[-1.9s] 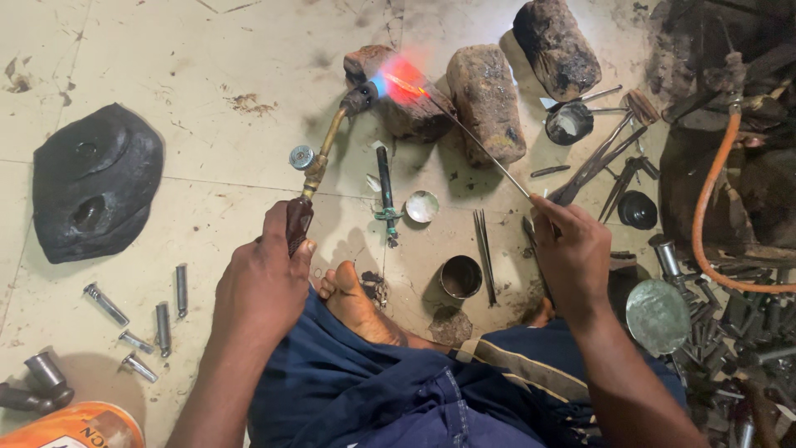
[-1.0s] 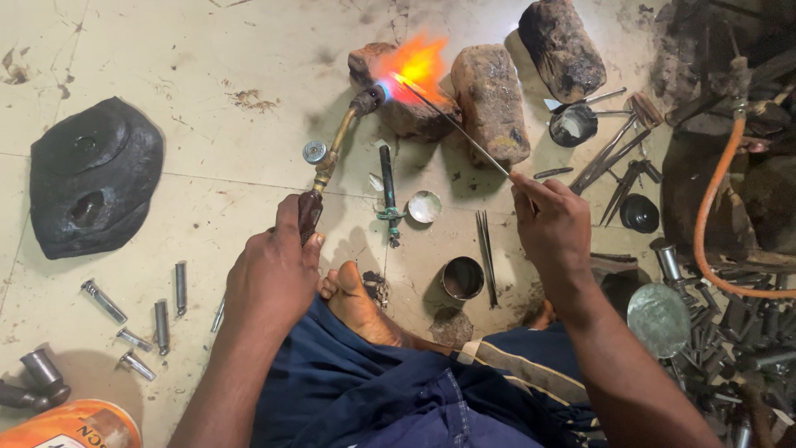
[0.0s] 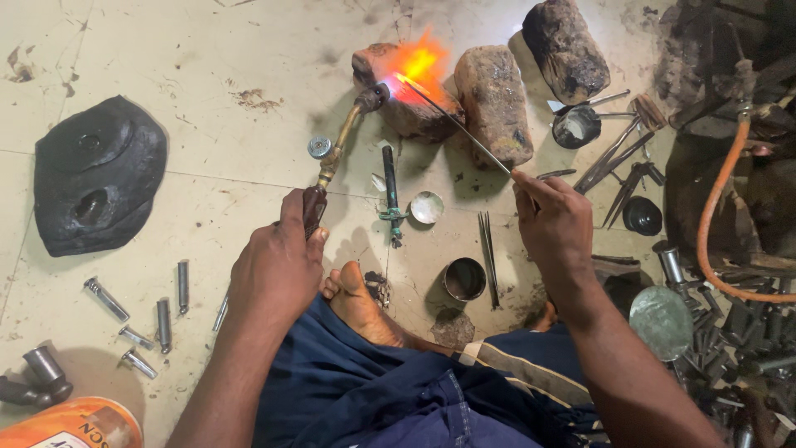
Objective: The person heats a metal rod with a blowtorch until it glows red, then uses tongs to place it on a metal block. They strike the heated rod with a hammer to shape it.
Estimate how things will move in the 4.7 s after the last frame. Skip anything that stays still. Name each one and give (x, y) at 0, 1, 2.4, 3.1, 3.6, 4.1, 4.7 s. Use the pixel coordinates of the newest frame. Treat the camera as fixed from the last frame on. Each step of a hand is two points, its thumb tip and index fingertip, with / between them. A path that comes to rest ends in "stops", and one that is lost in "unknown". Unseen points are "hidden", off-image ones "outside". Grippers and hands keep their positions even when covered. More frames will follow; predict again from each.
brass blowtorch with dark handle: (327, 168) (327, 167) (321, 163) (328, 169) (327, 167) (312, 159) (325, 165)

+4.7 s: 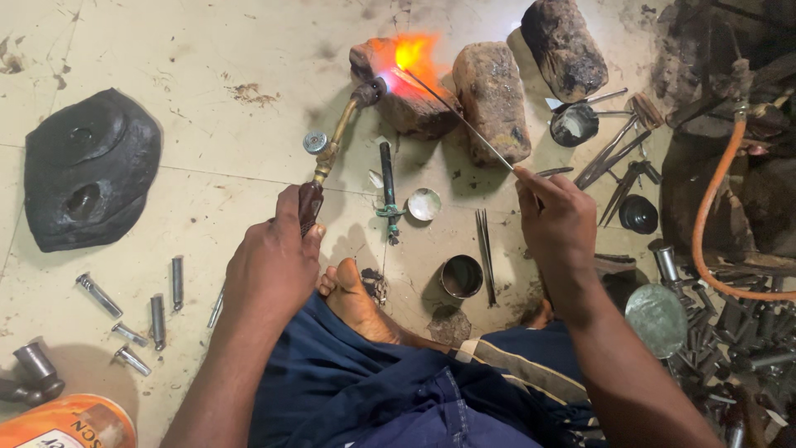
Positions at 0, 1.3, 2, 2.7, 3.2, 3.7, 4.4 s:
brass blowtorch with dark handle: (323, 164) (304, 193) (346, 234) (361, 215) (359, 176) (317, 105) (307, 104)
long thin metal poker: (471, 129) (468, 206) (431, 246) (431, 228) stops
left hand: (320, 233)/(292, 188) (307, 263)/(272, 218) (341, 302)/(316, 253) (344, 283)/(331, 227) (338, 243)/(329, 194) (319, 161)/(299, 123) (300, 170)/(269, 114)
right hand: (520, 184)/(517, 168) (498, 282)/(493, 267) (426, 318)/(427, 294) (369, 215)/(357, 197) (353, 145)/(387, 180) (385, 239)/(411, 256) (505, 284)/(513, 283)

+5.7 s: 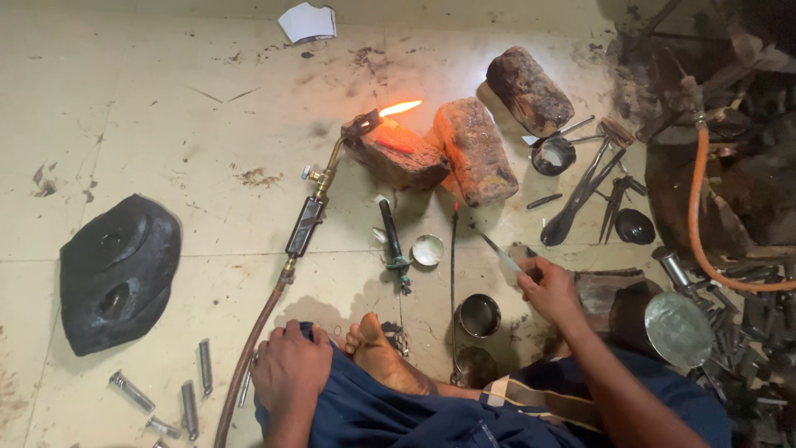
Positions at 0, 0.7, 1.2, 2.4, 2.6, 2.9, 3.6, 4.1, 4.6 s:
long steel tweezers: (504, 256) (453, 161) (446, 166) stops
right hand: (520, 275)/(521, 268) (471, 179)/(472, 164) (468, 182)/(465, 167) (466, 178)/(463, 164) (466, 176)/(463, 164) (465, 175)/(462, 163) (463, 175)/(459, 163) (463, 175)/(458, 163) (456, 173)/(453, 158)

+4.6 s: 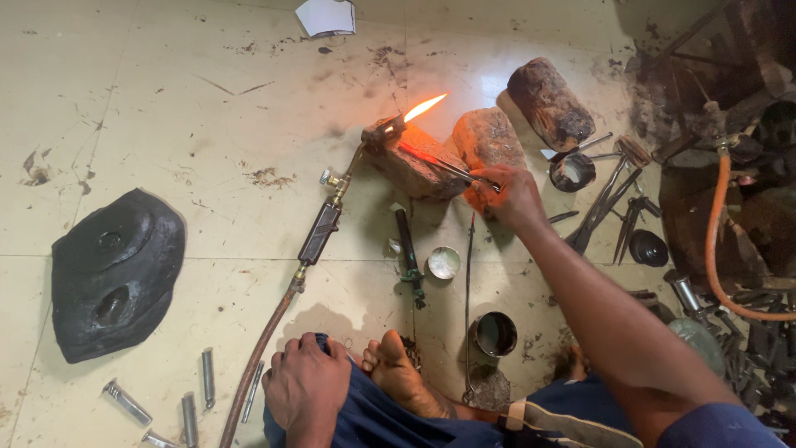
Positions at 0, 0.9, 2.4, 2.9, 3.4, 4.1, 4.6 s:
short red-hot metal rod: (418, 153) (426, 159) (419, 153) (423, 157) (427, 153) (433, 160) (477, 166)
long steel tweezers: (465, 173) (459, 201) (450, 192) (455, 195) (452, 197) (463, 205) (517, 226)
right hand: (476, 185)/(474, 170) (471, 208)/(466, 207) (458, 205)/(458, 200) (461, 205)/(465, 193) (457, 207)/(455, 202) (461, 214)/(459, 209) (497, 235)/(496, 227)

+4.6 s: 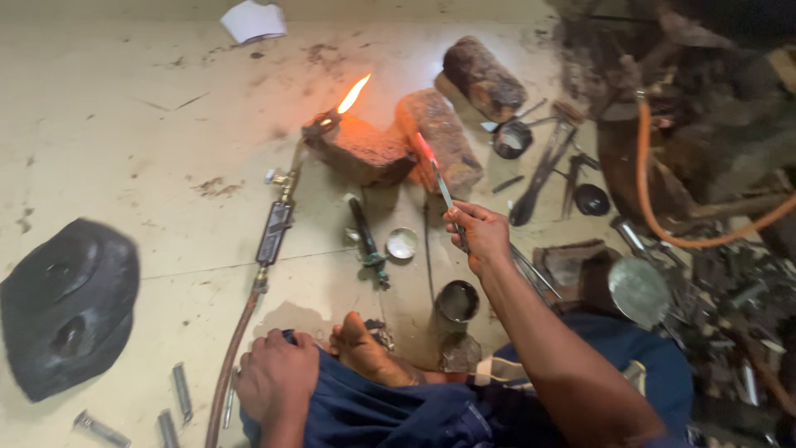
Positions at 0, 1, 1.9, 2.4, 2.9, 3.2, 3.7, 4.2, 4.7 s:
short red-hot metal rod: (424, 147) (624, 281) (671, 233) stops
long steel tweezers: (445, 192) (585, 296) (608, 294) (598, 328) (477, 279) stops
dark water bottle: hidden outside outside outside outside outside (734, 373) outside outside
left hand: (298, 333)/(281, 342) (270, 353)/(261, 343) (386, 321)/(364, 302) (501, 312)/(481, 303) (544, 314)/(525, 307) (554, 323)/(537, 316) (554, 335)/(538, 330) (555, 358)/(539, 353) (578, 402)/(561, 393)
right hand: (452, 211)/(451, 204) (589, 305)/(584, 309) (638, 325)/(634, 314) (617, 360)/(615, 347) (607, 344)/(619, 329) (673, 399)/(682, 388) (727, 378)/outside outside outside

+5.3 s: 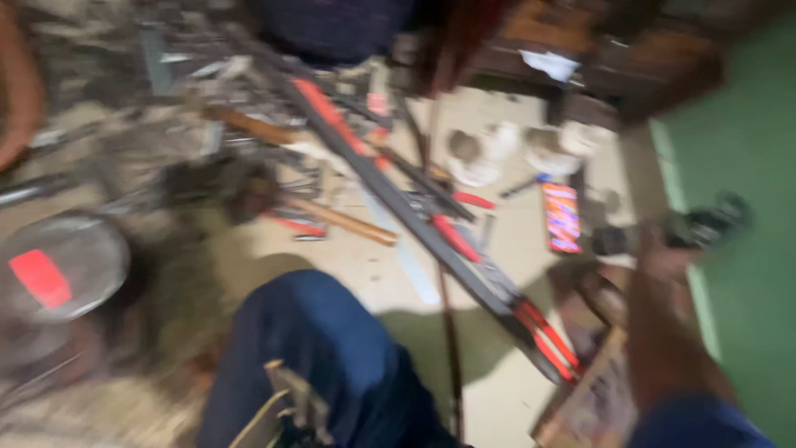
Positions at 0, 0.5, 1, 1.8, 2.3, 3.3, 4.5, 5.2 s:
short red-hot metal rod: (41, 279) (41, 279) (41, 279) (41, 279) (41, 279) (41, 279) (41, 279) (34, 302)
dark pointed metal tongs: (149, 298) (149, 298) (149, 298) (149, 298) (124, 340) (148, 319) (188, 298) (185, 279)
wooden-handled hammer: (332, 218) (332, 218) (286, 255) (348, 231) (292, 268) (263, 294) (265, 298) (267, 290)
left hand: (293, 299)/(285, 308) outside outside outside (180, 312)/(170, 313) (167, 333)/(158, 328) (194, 351)/(190, 299) (191, 304)/(155, 297)
right hand: (609, 213)/(664, 215) (421, 237)/(437, 211) (377, 244)/(371, 213) (405, 230)/(415, 234) (373, 282)/(377, 263) (351, 287)/(356, 269) (351, 284)/(354, 268) (353, 280)/(355, 265)

